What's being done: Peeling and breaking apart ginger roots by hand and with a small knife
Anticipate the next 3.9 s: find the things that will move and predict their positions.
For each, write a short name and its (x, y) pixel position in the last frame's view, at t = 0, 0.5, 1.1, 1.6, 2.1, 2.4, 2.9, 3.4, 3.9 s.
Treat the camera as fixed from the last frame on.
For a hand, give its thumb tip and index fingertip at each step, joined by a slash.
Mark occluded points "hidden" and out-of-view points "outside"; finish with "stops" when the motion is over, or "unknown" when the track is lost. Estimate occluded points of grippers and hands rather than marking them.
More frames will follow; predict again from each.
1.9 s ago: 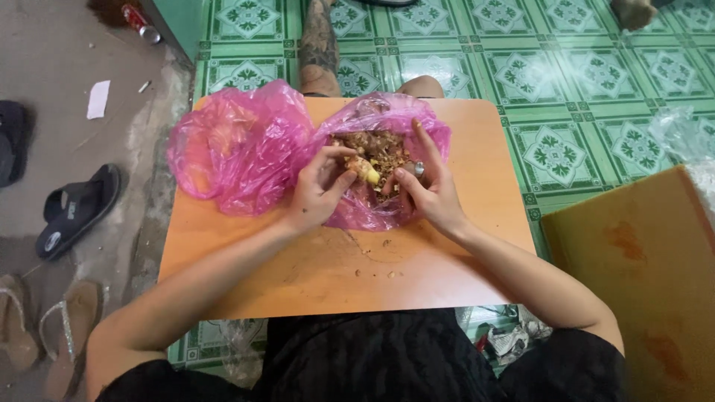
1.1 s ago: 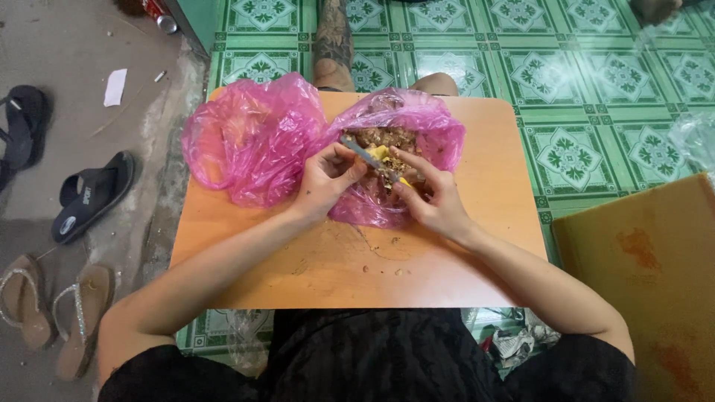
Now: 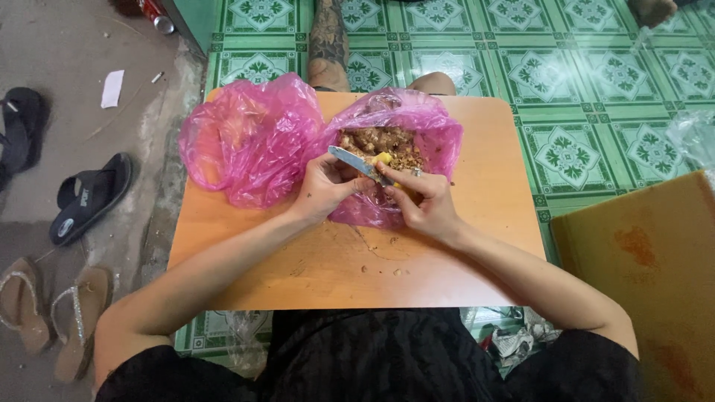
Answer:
small knife with yellow handle: (372, 172) (378, 168) (376, 168) (380, 161) (385, 155) (376, 167) (387, 151) (374, 172) (373, 165)
left hand: (377, 182)/(363, 164) (380, 180)/(365, 165) (379, 175)/(368, 161) (374, 173)/(363, 154) (374, 168)/(362, 148) (379, 178)/(366, 157) (377, 173)/(364, 152) (376, 175)/(367, 153) (374, 177)/(365, 161)
right hand: (384, 189)/(379, 169) (387, 184)/(383, 167) (390, 184)/(384, 168) (418, 162)/(413, 142) (398, 175)/(393, 142) (389, 184)/(380, 161) (400, 173)/(394, 144) (384, 184)/(376, 156) (384, 184)/(378, 163)

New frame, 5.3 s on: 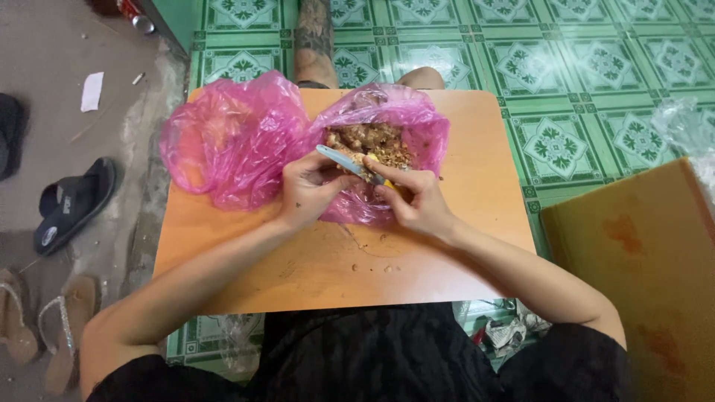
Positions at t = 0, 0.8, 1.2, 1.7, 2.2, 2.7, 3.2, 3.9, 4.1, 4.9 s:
small knife with yellow handle: (360, 172) (377, 153) (363, 175) (361, 172) (366, 170) (358, 171) (358, 163) (360, 173) (360, 174) (366, 161)
left hand: (361, 177)/(351, 159) (356, 172)/(353, 141) (346, 166)/(356, 142) (355, 169)/(360, 152) (346, 160)/(357, 142) (345, 160)/(353, 147) (355, 167)/(355, 142) (346, 163)/(359, 144) (346, 166)/(359, 149) (353, 164)/(355, 139)
right hand: (375, 189)/(367, 163) (389, 171)/(382, 135) (377, 185)/(362, 157) (378, 186)/(364, 167) (385, 180)/(373, 152) (378, 182)/(363, 162) (380, 183)/(368, 165) (377, 182)/(362, 157) (375, 187)/(365, 167) (385, 175)/(375, 143)

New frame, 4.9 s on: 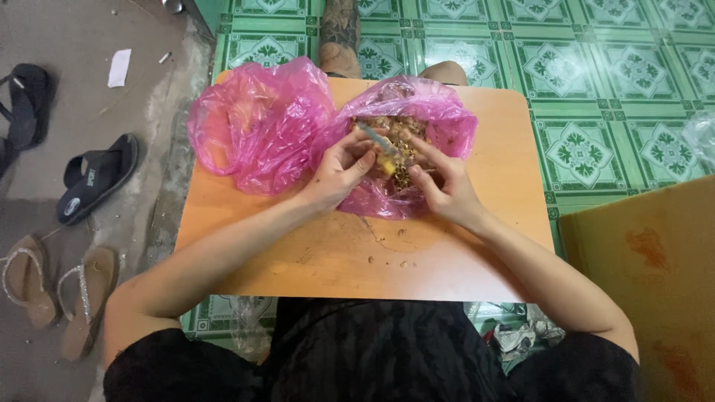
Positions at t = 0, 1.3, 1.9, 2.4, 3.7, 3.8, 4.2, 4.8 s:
small knife with yellow handle: (393, 153) (400, 144) (406, 149) (406, 154) (405, 153) (413, 154) stops
left hand: (380, 155)/(385, 130) (377, 148)/(377, 125) (382, 164)/(380, 133) (385, 167)/(381, 134) stops

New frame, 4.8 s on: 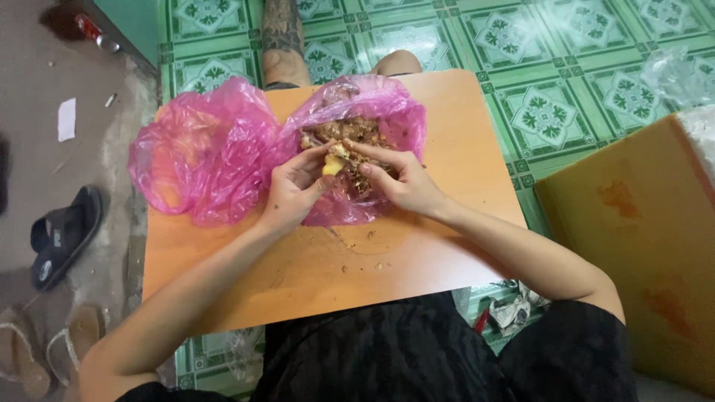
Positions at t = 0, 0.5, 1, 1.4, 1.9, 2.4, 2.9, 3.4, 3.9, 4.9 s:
small knife with yellow handle: (356, 159) (353, 153) (356, 152) (343, 159) (346, 157) (344, 153) (345, 148) (350, 164) (354, 162) (357, 155)

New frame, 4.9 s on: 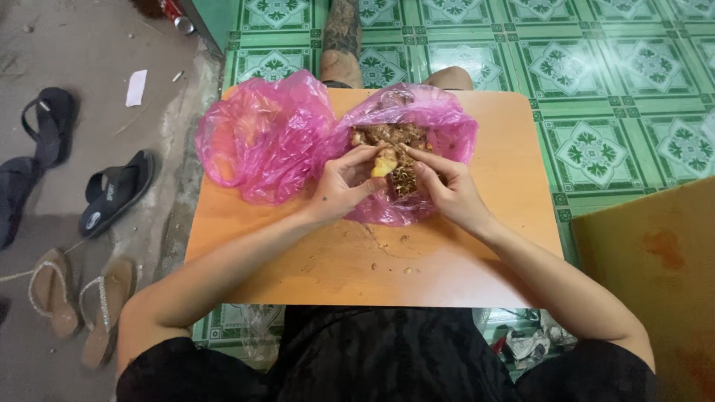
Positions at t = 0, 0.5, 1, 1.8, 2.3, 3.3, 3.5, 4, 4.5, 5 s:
small knife with yellow handle: (407, 159) (392, 160) (391, 162) (391, 160) (392, 159) (395, 154) (403, 152) (386, 161) (395, 152) (394, 156)
left hand: (392, 182)/(388, 144) (384, 179)/(383, 146) (387, 176)/(385, 143) (388, 175)/(386, 145) (390, 175)/(388, 145) (381, 176)/(380, 148) (381, 177)/(378, 142) (380, 174)/(381, 149) (377, 173)/(378, 147) (383, 181)/(380, 149)
right hand: (418, 167)/(405, 150) (407, 176)/(397, 156) (405, 175)/(397, 154) (407, 175)/(399, 158) (408, 173)/(399, 158) (408, 169)/(396, 154) (416, 163)/(405, 146) (401, 177)/(390, 155) (412, 170)/(403, 142) (408, 173)/(398, 152)

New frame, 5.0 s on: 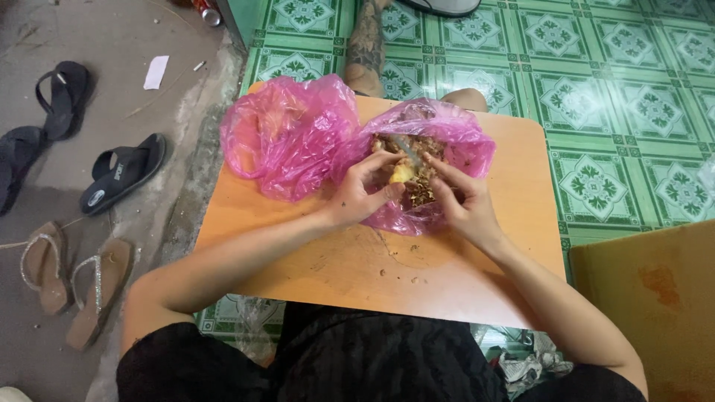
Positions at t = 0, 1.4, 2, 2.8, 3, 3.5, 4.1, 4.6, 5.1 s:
left hand: (406, 188)/(406, 157) (413, 196)/(415, 162) (409, 196)/(410, 162) (408, 192)/(413, 159) (399, 177)/(407, 155) (392, 161)/(403, 149) (403, 182)/(408, 164) (413, 179)/(419, 180) (411, 178)/(413, 170)

